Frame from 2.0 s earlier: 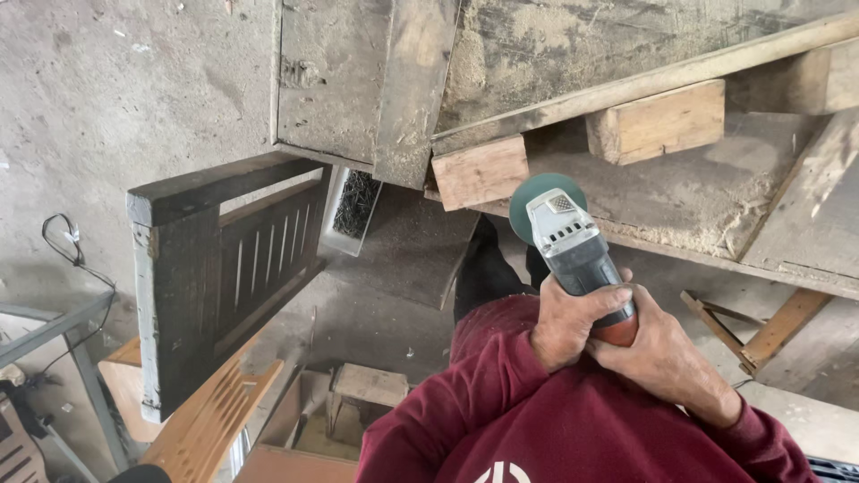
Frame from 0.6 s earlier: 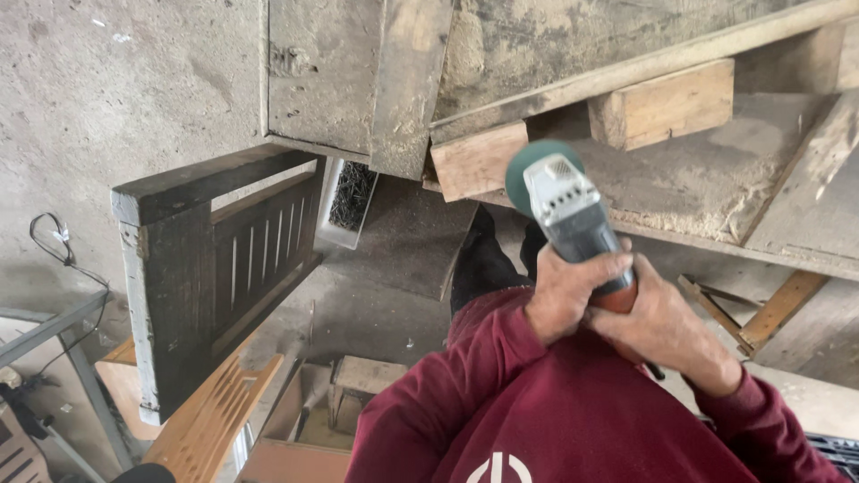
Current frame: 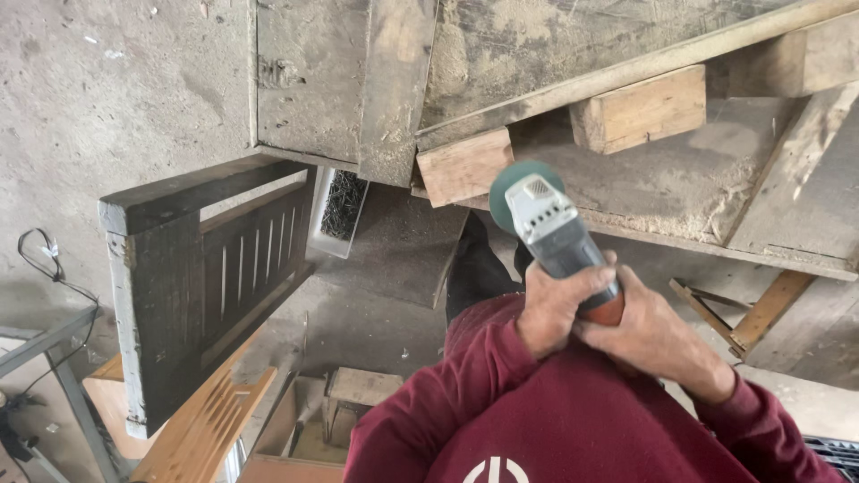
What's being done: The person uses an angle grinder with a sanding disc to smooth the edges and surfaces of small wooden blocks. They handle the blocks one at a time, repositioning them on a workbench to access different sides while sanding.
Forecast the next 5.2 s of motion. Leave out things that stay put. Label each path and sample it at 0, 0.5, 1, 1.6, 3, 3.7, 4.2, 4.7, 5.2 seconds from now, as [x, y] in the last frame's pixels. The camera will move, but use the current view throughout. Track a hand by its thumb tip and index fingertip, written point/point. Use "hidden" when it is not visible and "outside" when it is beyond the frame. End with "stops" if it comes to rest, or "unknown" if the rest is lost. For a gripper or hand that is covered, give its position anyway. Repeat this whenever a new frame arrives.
angle grinder with green sanding disc: [557, 241] [534, 253] [513, 223] [490, 250] [557, 245] [613, 262] [734, 235] [737, 231] [744, 224]
left hand: [606, 273]/[596, 253] [578, 276]/[568, 253] [557, 258]/[556, 241] [533, 273]/[529, 255] [599, 280]/[597, 262] [661, 301]/[648, 265] [794, 280]/[775, 257] [803, 270]/[786, 247] [816, 263]/[799, 236]
right hand: [581, 326]/[597, 283] [561, 331]/[582, 277] [551, 314]/[570, 270] [525, 329]/[537, 282] [571, 332]/[596, 288] [627, 342]/[649, 296] [737, 320]/[769, 262] [750, 313]/[777, 244] [747, 306]/[784, 245]

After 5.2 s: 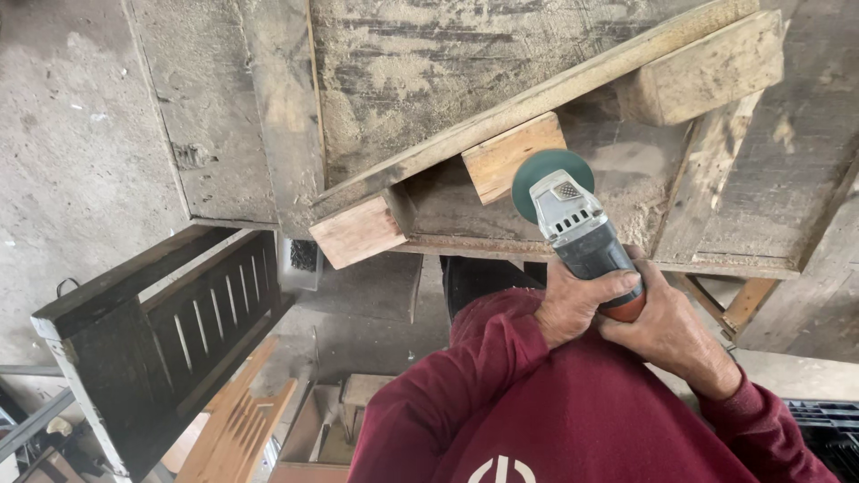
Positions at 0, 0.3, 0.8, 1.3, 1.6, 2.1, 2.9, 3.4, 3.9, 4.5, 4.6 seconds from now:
angle grinder with green sanding disc: [584, 239] [603, 233] [541, 245] [544, 239] [536, 226] [547, 237] [553, 229] [562, 209] [570, 215] [555, 193] [546, 189]
left hand: [632, 277]/[624, 249] [647, 274]/[640, 244] [589, 275]/[585, 255] [593, 268]/[587, 248] [588, 256]/[581, 238] [595, 258]/[584, 235] [601, 254]/[592, 232] [613, 239]/[609, 225] [623, 245]/[611, 223] [602, 224]/[596, 211] [593, 221]/[588, 209]
right hand: [598, 320]/[642, 249] [605, 312]/[643, 248] [571, 327]/[599, 264] [560, 320]/[592, 268] [561, 314]/[590, 269] [571, 318]/[602, 241] [582, 313]/[608, 261] [590, 296]/[607, 248] [595, 305]/[617, 252] [573, 288]/[593, 242] [567, 284]/[591, 243]

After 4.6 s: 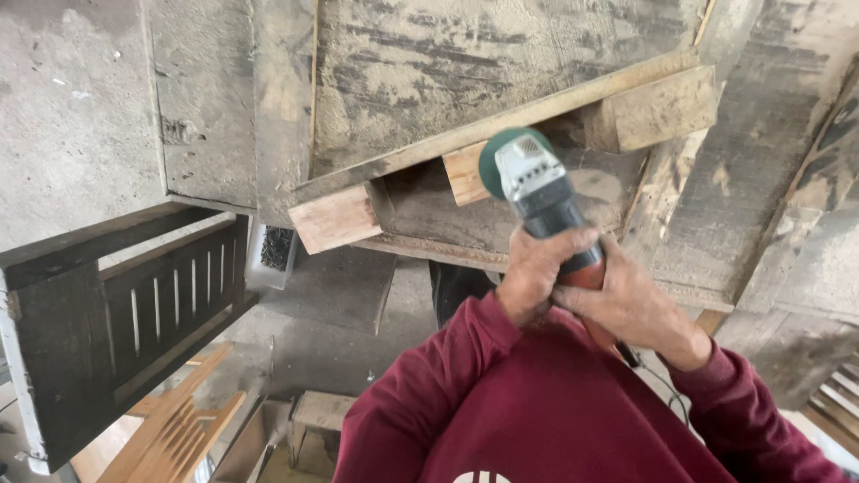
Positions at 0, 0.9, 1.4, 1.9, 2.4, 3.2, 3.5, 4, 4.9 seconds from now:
angle grinder with green sanding disc: [545, 204] [567, 233] [541, 231] [537, 249] [596, 241] [552, 214] [598, 191] [511, 218] [519, 250]
left hand: [588, 237]/[582, 227] [616, 262]/[608, 244] [582, 266]/[579, 246] [575, 282]/[569, 258] [636, 278]/[628, 256] [600, 251]/[592, 232] [646, 222]/[635, 213] [549, 246]/[548, 234] [551, 288]/[552, 270]
right hand: [557, 296]/[580, 259] [575, 317]/[592, 265] [560, 314]/[580, 270] [550, 325]/[576, 264] [592, 315]/[631, 257] [569, 300]/[594, 254] [604, 280]/[621, 240] [530, 303]/[553, 253] [509, 325]/[551, 273]

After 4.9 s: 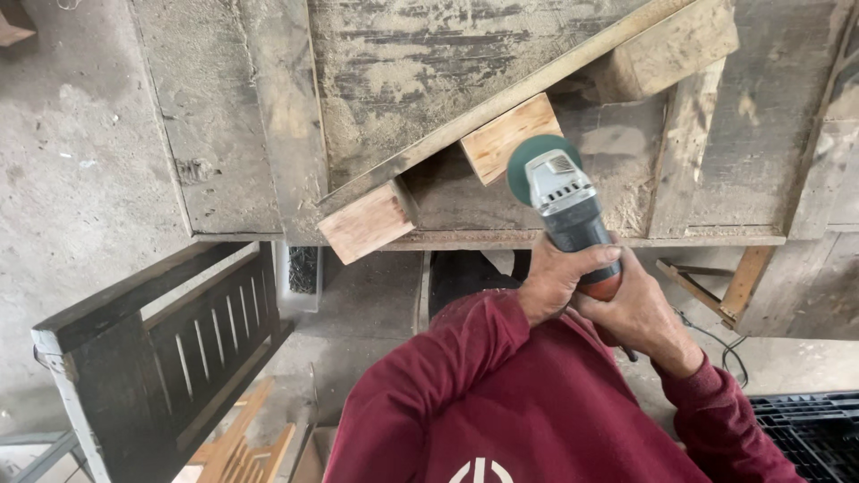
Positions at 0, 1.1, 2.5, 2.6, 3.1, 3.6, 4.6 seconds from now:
angle grinder with green sanding disc: [570, 219] [600, 231] [724, 176] [726, 166] [712, 170] [710, 148] [714, 136]
left hand: [614, 251]/[608, 233] [647, 265]/[637, 235] [782, 197]/[765, 183] [784, 194]/[766, 178] [772, 195]/[755, 172] [783, 167]/[766, 157] [789, 158]/[769, 147]
right hand: [572, 296]/[604, 238] [607, 291]/[640, 229] [743, 247]/[751, 209] [747, 242]/[758, 210] [732, 243]/[747, 180] [736, 234]/[740, 202] [732, 227]/[725, 187]

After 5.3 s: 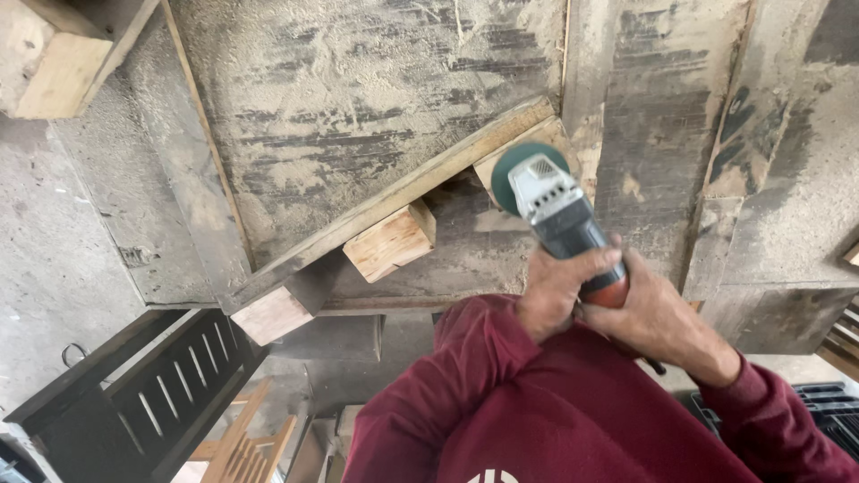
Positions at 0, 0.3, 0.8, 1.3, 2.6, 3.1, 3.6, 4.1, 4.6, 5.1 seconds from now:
angle grinder with green sanding disc: [564, 225] [564, 245] [550, 251] [556, 258] [598, 233] [615, 221] [566, 231] [580, 227] [615, 231] [617, 228]
left hand: [616, 252]/[604, 234] [613, 271]/[605, 253] [597, 282]/[593, 263] [603, 291]/[595, 266] [643, 267]/[636, 246] [664, 256]/[661, 234] [611, 266]/[601, 235] [625, 263]/[616, 234] [660, 269]/[660, 244] [667, 265]/[661, 240]
right hand: [583, 312]/[602, 261] [583, 323]/[620, 250] [575, 332]/[605, 262] [579, 337]/[597, 276] [605, 302]/[640, 241] [622, 293]/[663, 224] [592, 313]/[617, 229] [606, 309]/[638, 238] [626, 309]/[668, 254] [629, 315]/[656, 250]

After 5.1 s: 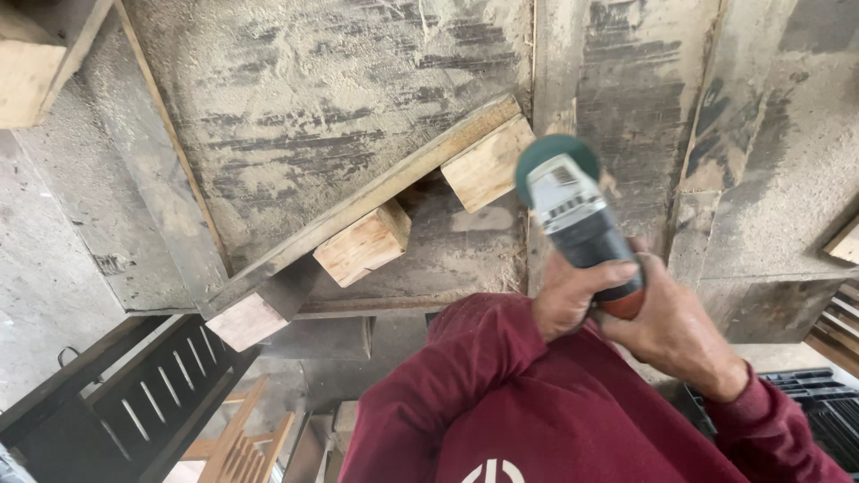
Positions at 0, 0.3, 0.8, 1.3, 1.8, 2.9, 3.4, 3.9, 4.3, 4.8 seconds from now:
angle grinder with green sanding disc: [585, 229] [536, 234] [565, 226] [575, 223] [567, 219] [550, 220] [553, 220] [539, 212] [544, 224] [473, 198]
left hand: [631, 267]/[627, 241] [585, 267]/[580, 240] [612, 260]/[609, 236] [619, 258]/[621, 234] [613, 254]/[610, 232] [593, 250]/[584, 223] [601, 247]/[595, 230] [584, 247]/[577, 231] [588, 247]/[588, 230] [512, 234]/[505, 202]
right hand: [597, 316]/[625, 250] [565, 309]/[593, 233] [586, 305]/[624, 233] [591, 303]/[627, 256] [578, 303]/[618, 247] [563, 301]/[591, 246] [567, 301]/[593, 256] [557, 301]/[595, 225] [561, 298]/[588, 240] [512, 280]/[527, 215]

